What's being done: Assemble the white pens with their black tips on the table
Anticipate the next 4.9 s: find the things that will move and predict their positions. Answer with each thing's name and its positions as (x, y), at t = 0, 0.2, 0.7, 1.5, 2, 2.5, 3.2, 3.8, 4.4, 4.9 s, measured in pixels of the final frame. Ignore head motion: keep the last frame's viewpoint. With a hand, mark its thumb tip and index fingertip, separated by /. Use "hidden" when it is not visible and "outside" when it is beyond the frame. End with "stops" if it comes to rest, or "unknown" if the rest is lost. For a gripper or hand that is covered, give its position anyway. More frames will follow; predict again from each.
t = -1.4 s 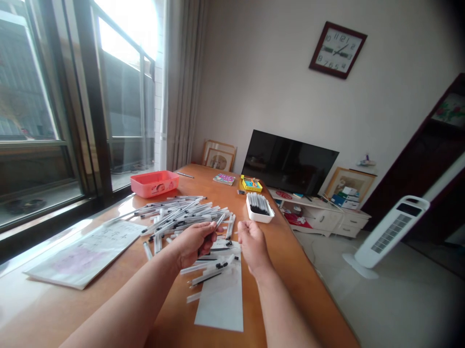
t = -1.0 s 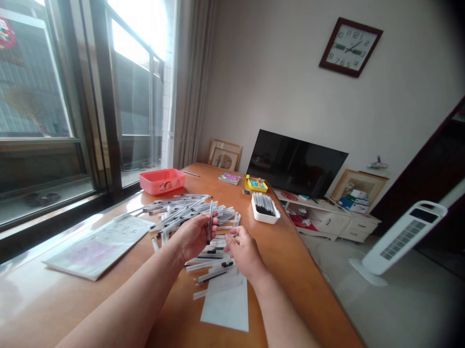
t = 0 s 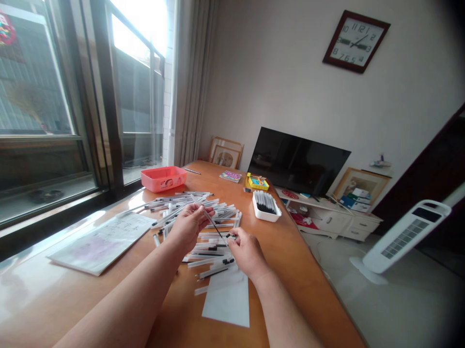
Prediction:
white pen with black tip: (206, 215) (205, 212) (200, 199) hidden hidden hidden hidden hidden hidden hidden
white pen with black tip: hidden hidden hidden hidden (233, 227) (236, 231) (236, 232) (213, 219) (217, 221) (218, 222)
left hand: (207, 207)/(202, 209) (205, 205)/(200, 208) (207, 208)/(204, 207) (201, 229)/(202, 230) (219, 228)/(217, 232) (238, 234)/(231, 243) (236, 232)/(235, 242) (215, 216)/(217, 212) (218, 214)/(215, 211) (220, 213)/(212, 218)
right hand: (230, 239)/(229, 236) (228, 240)/(226, 235) (234, 237)/(231, 238) (244, 232)/(241, 238) (252, 219)/(247, 228) (247, 220)/(242, 228) (257, 217)/(252, 223) (231, 231)/(228, 232) (224, 235)/(221, 240) (225, 235)/(225, 237)

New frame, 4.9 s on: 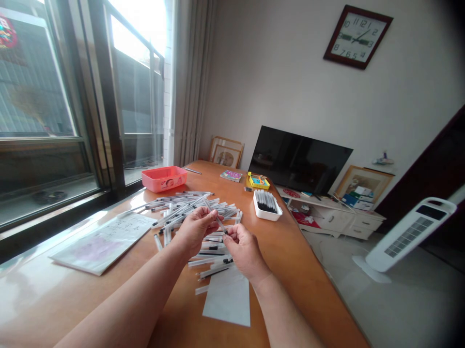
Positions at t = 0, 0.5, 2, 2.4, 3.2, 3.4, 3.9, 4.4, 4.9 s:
white pen with black tip: (218, 221) (219, 221) (217, 221) (218, 220) (182, 194) (197, 198) hidden hidden hidden
white pen with black tip: (158, 243) (158, 243) (158, 243) (158, 243) (158, 243) (158, 243) (158, 243) (158, 243) (164, 275)
black pen refill: hidden hidden hidden hidden (218, 226) (233, 235) hidden hidden hidden
left hand: (219, 212)/(212, 217) (220, 212)/(212, 218) (219, 212)/(213, 220) (219, 214)/(218, 216) (198, 198)/(194, 202) (203, 208)/(200, 205) (203, 215)/(203, 208) (178, 206)/(176, 202) (157, 268)/(172, 269)
right hand: (225, 234)/(225, 236) (227, 233)/(224, 239) (227, 233)/(227, 238) (227, 235)/(228, 238) (235, 240)/(232, 238) (243, 236)/(239, 231) (255, 231)/(251, 232) stops

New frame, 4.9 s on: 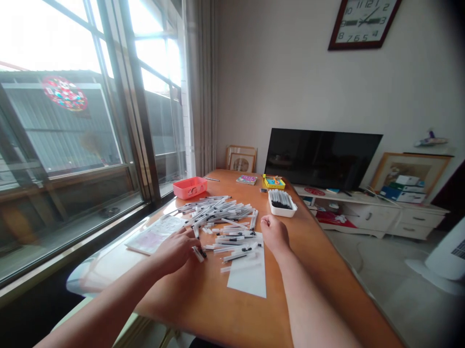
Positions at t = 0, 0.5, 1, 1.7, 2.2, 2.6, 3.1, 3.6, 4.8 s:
white pen with black tip: (197, 252) (215, 224) (246, 220) (240, 220) (235, 221) (221, 214) (222, 209) (222, 213) (226, 217)
left hand: (192, 250)/(202, 252) (214, 233)/(213, 235) (246, 227)/(245, 231) (242, 225)/(239, 235) (237, 223)/(240, 232) (226, 215)/(228, 211) (227, 212)/(228, 210) (227, 210)/(223, 217) (229, 212)/(223, 219)
right hand: (265, 222)/(261, 224) (255, 221)/(253, 225) (251, 214)/(251, 228) (249, 215)/(247, 227) (264, 208)/(259, 215) (243, 223)/(242, 222) (234, 228)/(235, 237) (235, 226)/(236, 236) (235, 230)/(238, 235)

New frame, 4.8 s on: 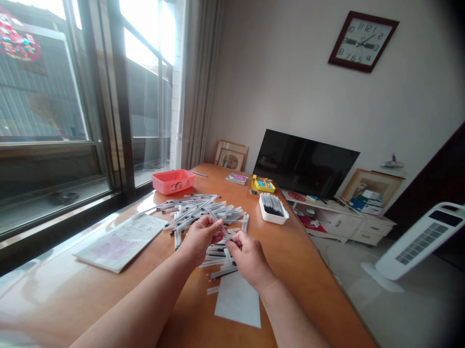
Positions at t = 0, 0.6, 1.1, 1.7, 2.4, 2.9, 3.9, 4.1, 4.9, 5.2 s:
white pen with black tip: (224, 230) (218, 226) (180, 204) hidden hidden hidden hidden hidden hidden hidden
black pen refill: hidden hidden (224, 229) (243, 237) hidden hidden hidden hidden hidden hidden
left hand: (224, 220)/(215, 227) (222, 218)/(212, 227) (198, 204)/(193, 211) (217, 229)/(219, 230) (224, 239)/(223, 240) (225, 243)/(221, 247) (222, 243)/(224, 247) stops
right hand: (229, 242)/(231, 248) (230, 244)/(235, 248) (242, 240)/(242, 249) (248, 230)/(247, 244) (251, 233)/(248, 240) (256, 234)/(253, 237) (246, 230)/(250, 229) (244, 229)/(248, 225) (225, 210)/(228, 211) (218, 217)/(222, 218)

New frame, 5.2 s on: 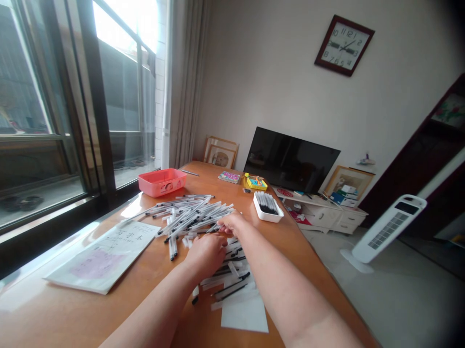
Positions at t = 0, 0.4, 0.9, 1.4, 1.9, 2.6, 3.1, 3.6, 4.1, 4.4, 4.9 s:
white pen with black tip: (220, 226) (249, 221) (242, 229) (229, 233) (242, 227) (226, 229) (226, 229) (226, 231) stops
left hand: (223, 251)/(227, 251) (221, 246)/(226, 246) (224, 222)/(226, 219) (224, 220)/(224, 226) (223, 223)/(221, 224) (216, 219)/(217, 220) (223, 223)/(223, 225) (222, 221)/(220, 228) (223, 221)/(220, 228) (221, 220)/(218, 229) (225, 223)/(222, 231)
right hand: (215, 219)/(219, 221) (244, 220)/(245, 221) (248, 231)/(240, 238) (235, 240)/(233, 252) (247, 234)/(247, 245) (246, 231)/(237, 244) (241, 236)/(237, 248) (236, 240)/(235, 247) (236, 240)/(235, 243) (235, 243)/(235, 250) (233, 244)/(234, 249)

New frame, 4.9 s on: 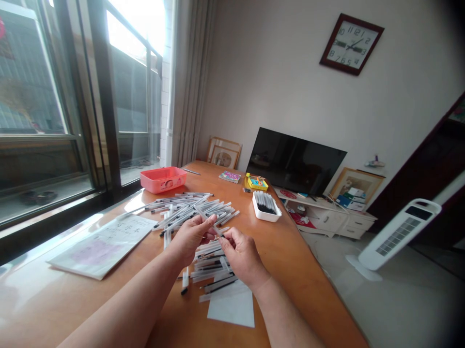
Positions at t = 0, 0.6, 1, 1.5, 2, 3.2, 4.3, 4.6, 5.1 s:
white pen with black tip: (215, 228) (215, 229) (218, 229) (208, 223) (185, 204) hidden hidden hidden hidden
left hand: (216, 218)/(213, 226) (217, 219)/(209, 229) (220, 221)/(216, 227) (211, 214)/(204, 223) (201, 207)/(198, 213) (199, 231)/(199, 232) (237, 240)/(230, 249) (241, 237)/(234, 250) (233, 233)/(229, 250)
right hand: (223, 238)/(223, 244) (223, 242)/(223, 246) (226, 241)/(225, 245) (233, 242)/(228, 234) (235, 239)/(232, 244) (237, 240)/(234, 239) (258, 217)/(250, 227) (260, 216)/(250, 226) (269, 215)/(259, 222)

